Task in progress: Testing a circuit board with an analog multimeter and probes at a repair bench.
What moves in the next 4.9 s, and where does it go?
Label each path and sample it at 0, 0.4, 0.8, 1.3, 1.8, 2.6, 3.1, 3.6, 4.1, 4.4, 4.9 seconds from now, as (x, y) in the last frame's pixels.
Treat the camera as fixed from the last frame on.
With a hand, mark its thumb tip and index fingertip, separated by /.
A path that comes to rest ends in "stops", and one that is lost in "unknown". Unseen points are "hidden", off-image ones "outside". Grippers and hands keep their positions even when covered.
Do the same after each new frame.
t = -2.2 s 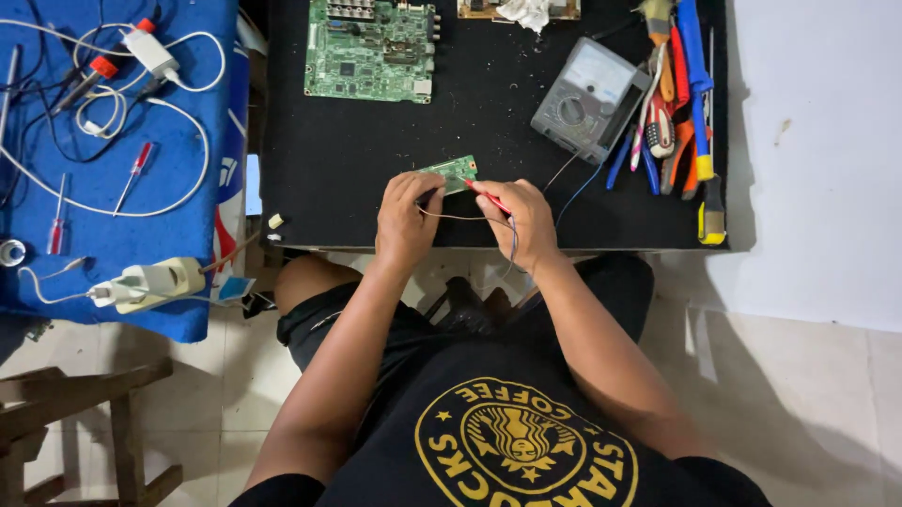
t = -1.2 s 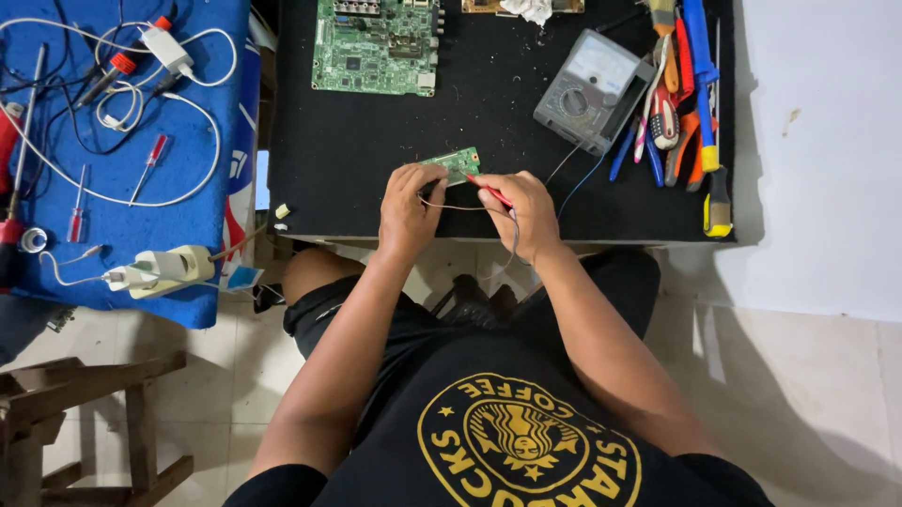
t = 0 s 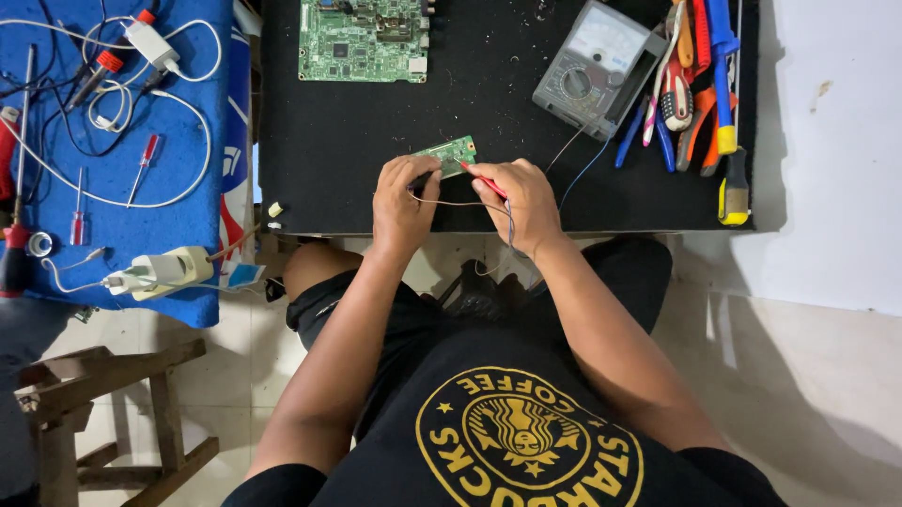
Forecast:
red multimeter probe: (486, 180) (486, 180) (484, 179) (482, 182) (488, 184) (489, 184) (497, 185) (494, 189) (495, 180) (502, 169) (491, 160)
left hand: (439, 171)/(438, 168) (439, 171)/(438, 167) (436, 173)/(437, 169) (424, 182)/(426, 179) (427, 182)/(430, 179) (435, 176)/(431, 167) (433, 178)/(429, 171) (431, 179)/(428, 172) stops
right hand: (473, 182)/(468, 170) (474, 183)/(467, 172) (473, 182)/(467, 169) (476, 188)/(470, 172) (478, 188)/(471, 172) (480, 185)/(480, 171) (485, 181)/(486, 173) (481, 188)/(478, 178) (483, 183)/(482, 170) (488, 168)/(488, 162) (477, 156)/(476, 152)

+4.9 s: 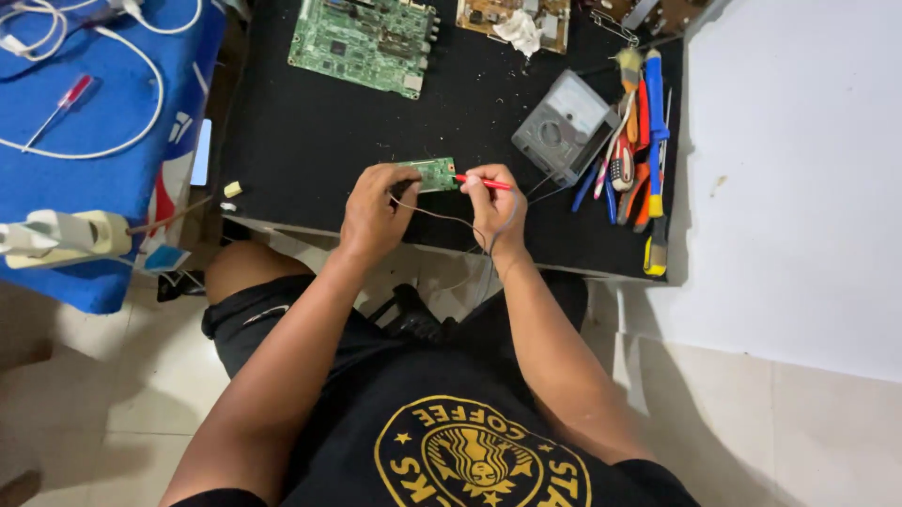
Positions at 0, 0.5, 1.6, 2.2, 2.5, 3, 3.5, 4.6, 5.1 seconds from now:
red multimeter probe: (482, 182) (463, 179) (469, 183) stops
right hand: (471, 176)/(468, 173) (448, 177)/(448, 171) (455, 180)/(453, 177) stops

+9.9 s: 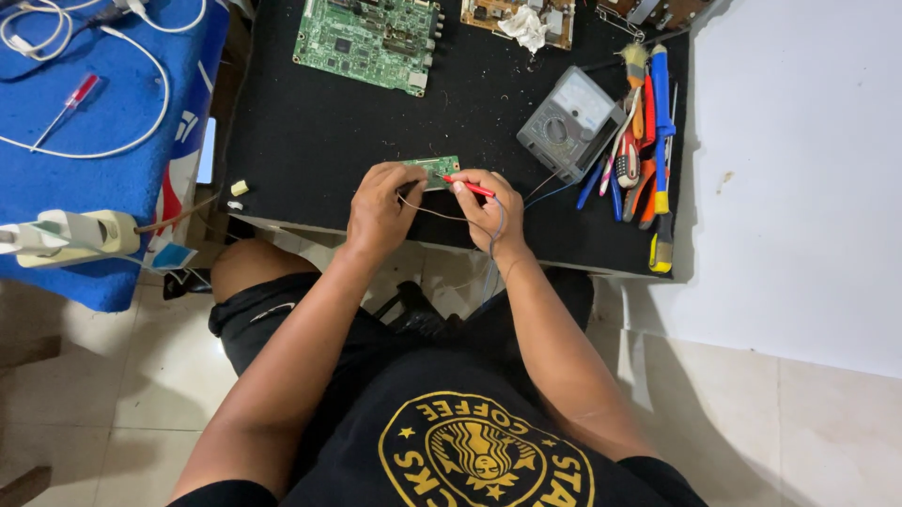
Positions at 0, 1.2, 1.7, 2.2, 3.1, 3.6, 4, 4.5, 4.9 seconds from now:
right hand: (455, 182)/(454, 177) (466, 184)/(465, 181) (460, 180)/(459, 175) (459, 182)/(458, 178) (461, 183)/(460, 180) (464, 182)/(461, 178) (463, 182)/(461, 179) (464, 184)/(460, 182) (472, 174)/(471, 167)

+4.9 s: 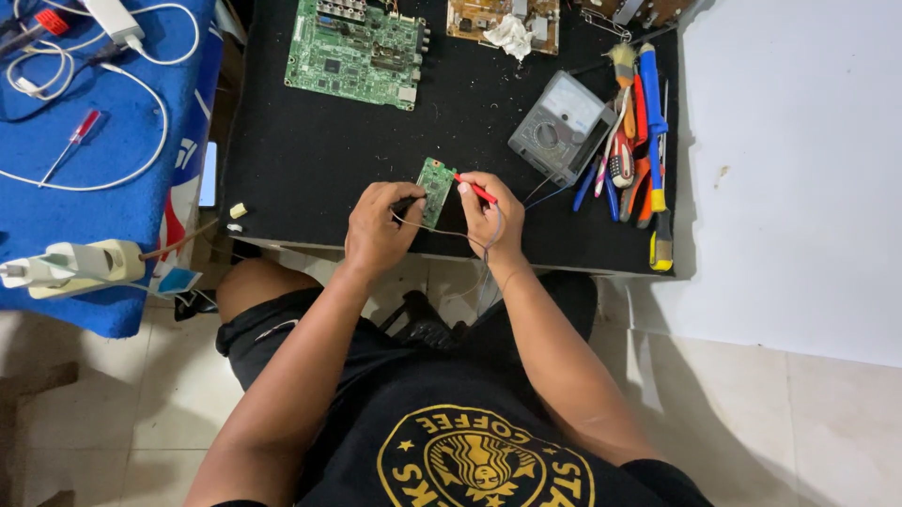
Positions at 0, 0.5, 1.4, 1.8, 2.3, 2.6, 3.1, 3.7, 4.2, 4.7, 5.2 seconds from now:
small green circuit board: (433, 193) (431, 201) (430, 213) (434, 215) stops
red multimeter probe: (475, 189) (477, 186) (469, 195) (461, 198) (483, 193) (487, 190) (488, 188) (489, 191) (492, 189) (494, 192) (485, 195)
black multimeter probe: (403, 204) (402, 206) hidden hidden hidden (477, 179) (479, 175) (481, 180) (486, 181) (487, 182) hidden
left hand: (420, 202)/(420, 195) (416, 192)/(419, 182) (417, 224)/(422, 183) (421, 208)/(438, 197) (405, 200)/(409, 155) (415, 168)/(421, 155) (425, 163)/(422, 160) (410, 160)/(407, 159) (425, 243)/(428, 239) (423, 169)/(424, 160) (440, 143)/(440, 159)
right hand: (464, 184)/(462, 178) (466, 181)/(465, 171) (452, 190)/(448, 179) (433, 207)/(439, 179) (462, 186)/(462, 173) (466, 181)/(468, 170) (467, 176)/(471, 168) (469, 175)/(472, 175) (472, 174)/(473, 174) (474, 177)/(475, 174) (467, 177)/(467, 174)

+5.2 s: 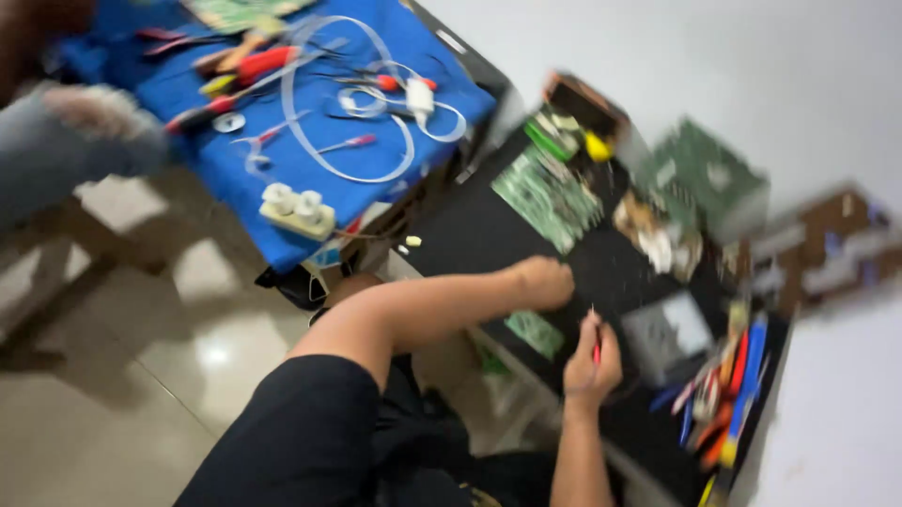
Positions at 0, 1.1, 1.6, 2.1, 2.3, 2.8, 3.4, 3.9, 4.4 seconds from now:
red multimeter probe: (596, 342) (589, 346) (585, 350) (584, 350) (583, 349) (578, 350) stops
left hand: (566, 285)/(560, 297) (540, 289)/(538, 297) (537, 294)/(535, 301) (538, 303)/(538, 308) (536, 307)/(533, 313) (535, 312)/(540, 315) (539, 311)/(554, 312) stops
right hand: (591, 320)/(590, 319) (584, 329)/(581, 321) (578, 330)/(578, 324) (577, 332)/(578, 326) (575, 332)/(574, 325) (570, 333)/(567, 325) (566, 332)/(561, 330) (567, 334)/(565, 329) (567, 333)/(568, 327)

